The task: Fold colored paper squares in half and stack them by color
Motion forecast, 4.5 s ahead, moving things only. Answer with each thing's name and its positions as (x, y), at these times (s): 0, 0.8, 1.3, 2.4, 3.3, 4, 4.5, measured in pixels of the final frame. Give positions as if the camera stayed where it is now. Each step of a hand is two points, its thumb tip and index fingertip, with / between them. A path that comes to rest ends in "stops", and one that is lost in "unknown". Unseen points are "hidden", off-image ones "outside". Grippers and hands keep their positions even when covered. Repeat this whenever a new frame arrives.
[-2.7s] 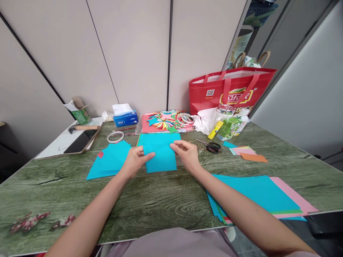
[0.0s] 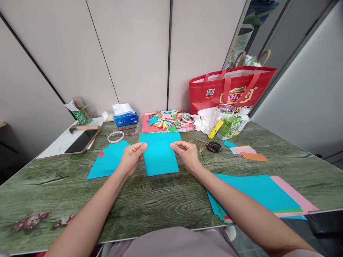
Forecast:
blue paper sheet: (160, 158) (163, 152) (163, 153) (158, 152) (160, 146) (161, 144) (160, 148)
left hand: (150, 146)/(148, 151) (157, 155)/(159, 157) (158, 154)/(160, 155) (156, 153)/(153, 154) (153, 149)/(155, 151) (153, 147)/(156, 152) (153, 157)/(161, 149)
right hand: (171, 146)/(171, 146) (175, 142)/(175, 142) (174, 143)/(175, 143) (167, 152)/(171, 152) (170, 147)/(174, 147) (171, 146)/(174, 147) (164, 160)/(159, 158)

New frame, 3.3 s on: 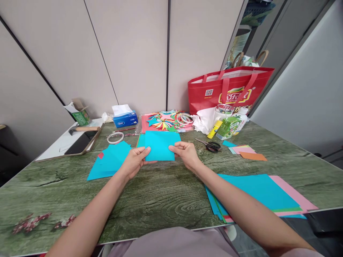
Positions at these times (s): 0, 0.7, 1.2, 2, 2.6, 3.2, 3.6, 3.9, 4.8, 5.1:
blue paper sheet: (160, 146) (160, 144) (159, 148) (158, 151) (159, 147) (159, 151) (158, 151) (157, 147) (130, 153) (124, 163)
left hand: (152, 149)/(155, 152) (152, 147)/(155, 153) (152, 158)/(160, 149) (152, 160)/(161, 155) (145, 152)/(153, 147) (158, 161)/(162, 157) (155, 159)/(159, 155) (147, 153)/(152, 146) (117, 141)/(121, 141) (115, 147)/(115, 145)
right hand: (170, 148)/(174, 148) (170, 147)/(174, 147) (164, 161)/(158, 158) (164, 158)/(160, 159) (176, 145)/(172, 145) (165, 158)/(161, 157) (166, 155)/(162, 154) (174, 147)/(170, 146) (175, 151)/(169, 144) (175, 149)/(170, 149)

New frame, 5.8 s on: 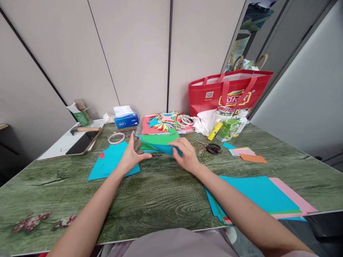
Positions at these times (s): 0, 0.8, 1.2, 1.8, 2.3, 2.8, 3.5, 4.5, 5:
blue paper sheet: (158, 148) (162, 157) (158, 157) (159, 161) (157, 158) (157, 158) (157, 158) (160, 157) (160, 157)
left hand: (150, 153)/(135, 129) (161, 162)/(159, 143) (156, 152)/(155, 149) (160, 157)/(154, 142) (156, 153)/(150, 143) (156, 153)/(150, 143) (156, 153)/(151, 144) (159, 159)/(158, 154) (158, 160)/(158, 155)
right hand: (175, 150)/(168, 144) (166, 154)/(167, 139) (166, 154)/(170, 135) (166, 154)/(167, 147) (167, 153)/(166, 143) (168, 152)/(167, 146) (168, 152)/(167, 145) (170, 149)/(171, 147) (169, 149)/(171, 147)

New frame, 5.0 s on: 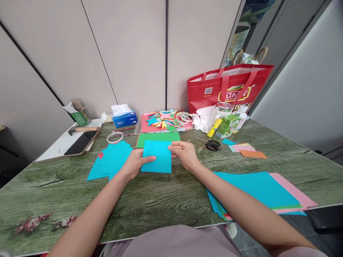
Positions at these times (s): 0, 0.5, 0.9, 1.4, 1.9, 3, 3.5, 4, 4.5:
left hand: (157, 158)/(157, 153) (157, 158)/(157, 153) (157, 157)/(157, 153) (154, 155)/(153, 150) (154, 155)/(153, 149) (151, 153)/(150, 152) stops
right hand: (168, 147)/(170, 145) (168, 147)/(170, 146) (168, 147)/(170, 145) (164, 154)/(166, 152) (165, 154)/(166, 152) (167, 149)/(168, 149) stops

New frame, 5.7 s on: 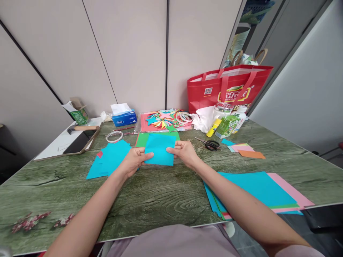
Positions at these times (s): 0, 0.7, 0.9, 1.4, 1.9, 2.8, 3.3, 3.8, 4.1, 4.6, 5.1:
blue paper sheet: (160, 150) (162, 147) (161, 149) (158, 155) (158, 157) (158, 157) (158, 146) (158, 150) (158, 150) (155, 145) (158, 147)
left hand: (155, 155)/(155, 156) (154, 156)/(157, 154) (155, 155)/(157, 149) (152, 152)/(154, 152) (152, 152)/(153, 149) (148, 145)/(144, 154) (151, 149)/(150, 157) (152, 157)/(159, 152) (152, 159)/(160, 154) (144, 154)/(155, 149) (151, 155)/(159, 150)
right hand: (167, 151)/(170, 149) (169, 147)/(172, 146) (168, 149)/(171, 148) (165, 155)/(166, 152) (165, 156)/(167, 154) (165, 156)/(168, 154) (167, 147)/(176, 131) (165, 154)/(160, 154) (163, 156)/(159, 156) (170, 147)/(166, 146) (168, 150)/(161, 148)

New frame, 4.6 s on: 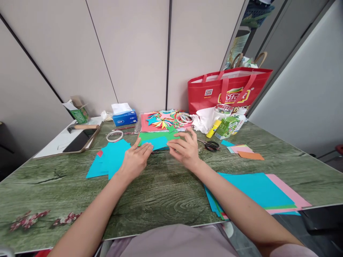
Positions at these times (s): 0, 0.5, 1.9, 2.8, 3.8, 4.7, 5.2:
blue paper sheet: (156, 144) (159, 147) (122, 158) (116, 158) stops
green paper sheet: (158, 135) (158, 135) (158, 135) (161, 150) (154, 153) stops
left hand: (145, 153)/(155, 149) (151, 155)/(159, 150) (114, 146)/(117, 145) (162, 167)/(142, 128) (156, 152)/(150, 142) (155, 151)/(152, 146) (154, 150)/(152, 146)
right hand: (171, 147)/(166, 146) (168, 150)/(161, 148) (176, 147)/(173, 146) (166, 152)/(160, 151) (161, 156)/(168, 135) (164, 155)/(170, 152) (164, 154)/(169, 151)

